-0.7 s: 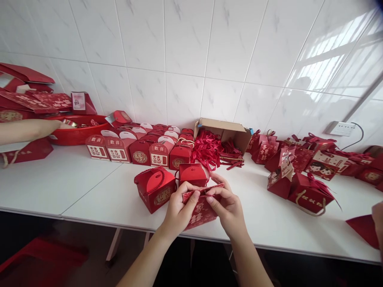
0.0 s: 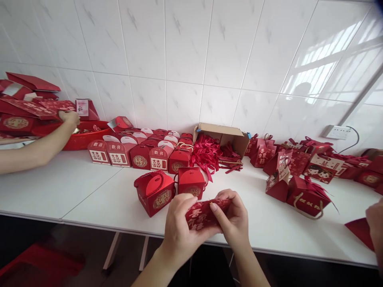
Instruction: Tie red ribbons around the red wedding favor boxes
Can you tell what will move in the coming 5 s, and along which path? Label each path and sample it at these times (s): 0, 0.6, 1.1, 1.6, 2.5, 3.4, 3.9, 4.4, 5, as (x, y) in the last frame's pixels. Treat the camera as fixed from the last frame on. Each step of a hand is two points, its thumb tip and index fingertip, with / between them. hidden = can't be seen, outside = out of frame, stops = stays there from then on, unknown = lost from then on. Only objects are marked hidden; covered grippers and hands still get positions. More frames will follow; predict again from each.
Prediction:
red patterned favor box with ribbon handle: (205, 215) (209, 218) (213, 218) (206, 231) (208, 231) (196, 230) (197, 232) (200, 231) (214, 216)
left hand: (216, 221)/(195, 196) (208, 226)/(187, 214) (196, 231)/(194, 227) (155, 244)/(153, 247) (200, 239)/(215, 231) (196, 247)/(202, 250) (195, 247)/(200, 245) (196, 232)/(190, 217) (201, 212)/(193, 190)
right hand: (213, 203)/(219, 202) (219, 228)/(230, 230) (228, 225)/(242, 228) (215, 248)/(223, 248) (211, 251)/(221, 250) (208, 250)/(221, 251) (207, 246)/(219, 247) (205, 240)/(217, 240) (224, 231)/(226, 207)

